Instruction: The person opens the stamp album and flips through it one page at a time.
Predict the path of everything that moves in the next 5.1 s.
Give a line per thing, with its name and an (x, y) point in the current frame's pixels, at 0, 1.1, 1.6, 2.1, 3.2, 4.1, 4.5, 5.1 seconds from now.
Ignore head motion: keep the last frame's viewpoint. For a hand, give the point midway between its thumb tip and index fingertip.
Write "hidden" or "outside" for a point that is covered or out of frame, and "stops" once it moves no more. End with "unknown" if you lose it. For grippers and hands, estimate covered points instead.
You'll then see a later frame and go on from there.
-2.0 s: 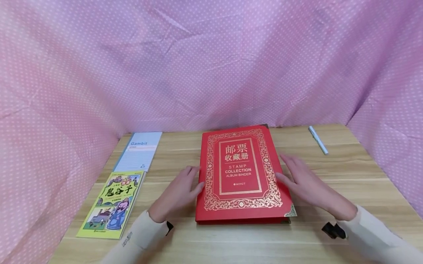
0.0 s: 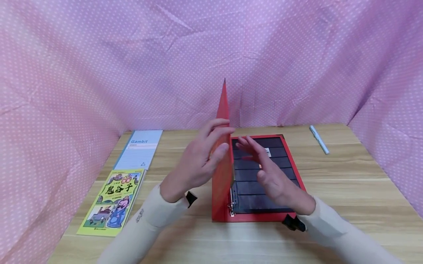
red stamp album: (250, 175) (232, 171) (237, 171) stops
left hand: (231, 138) (146, 166) (166, 179) (172, 188) (171, 190) (171, 173) (186, 150) (202, 175)
right hand: (251, 155) (296, 180) (302, 178) (302, 174) (304, 154) (261, 160) (242, 187) (245, 176)

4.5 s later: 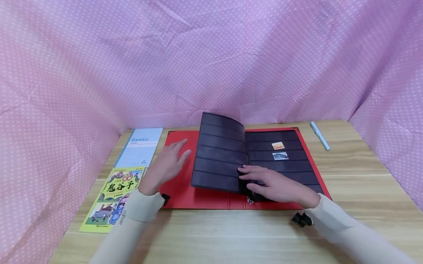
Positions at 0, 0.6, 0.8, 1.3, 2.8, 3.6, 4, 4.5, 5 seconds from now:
left hand: (186, 148) (202, 173) (201, 173) (200, 173) (186, 178) stops
right hand: (243, 184) (245, 173) (246, 171) (243, 171) (296, 171) (298, 165) (287, 158) (293, 138) (275, 143)

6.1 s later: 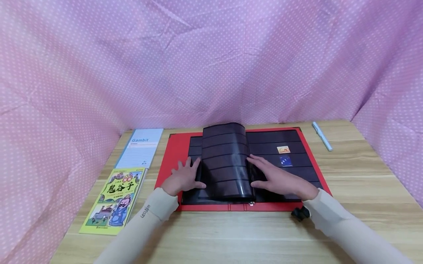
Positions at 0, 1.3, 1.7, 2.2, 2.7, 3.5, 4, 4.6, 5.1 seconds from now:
left hand: (200, 174) (191, 174) (193, 175) (193, 181) (192, 181) (192, 181) (192, 181) (192, 181) (187, 171)
right hand: (247, 173) (234, 174) (233, 175) (242, 166) (296, 169) (297, 157) (287, 145) (288, 139) (259, 158)

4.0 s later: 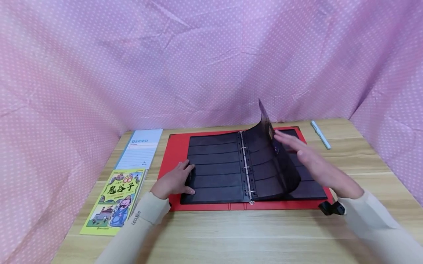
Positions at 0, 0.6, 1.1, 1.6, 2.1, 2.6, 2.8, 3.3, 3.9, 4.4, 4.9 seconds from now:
left hand: (192, 181) (192, 181) (187, 170) (188, 150) (204, 175) (200, 175) (198, 175) (190, 175) (187, 178) (187, 178) unknown
right hand: (286, 144) (286, 137) (258, 157) (240, 183) (243, 175) (245, 169) (243, 168) (236, 172) (280, 160) (299, 166) (298, 164)

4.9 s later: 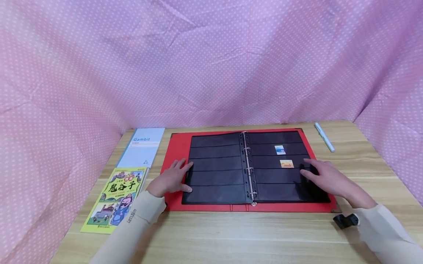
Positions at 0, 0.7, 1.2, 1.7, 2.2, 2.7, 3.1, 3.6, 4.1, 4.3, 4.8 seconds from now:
right hand: (302, 166) (306, 163) (300, 157) (301, 143) (301, 131) (290, 137) (252, 169) (245, 182) (250, 177) (248, 177) (242, 177)

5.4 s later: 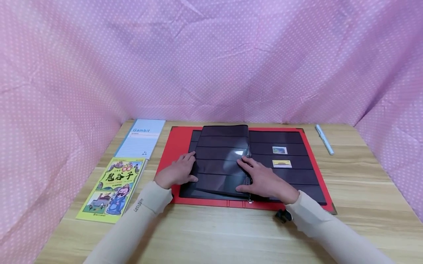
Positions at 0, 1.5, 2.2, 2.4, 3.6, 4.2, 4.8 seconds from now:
left hand: (194, 170) (196, 175) (195, 177) (194, 177) (194, 177) (191, 167) (204, 166)
right hand: (235, 176) (243, 168) (302, 169) (301, 167) (301, 141) (258, 166) (245, 184)

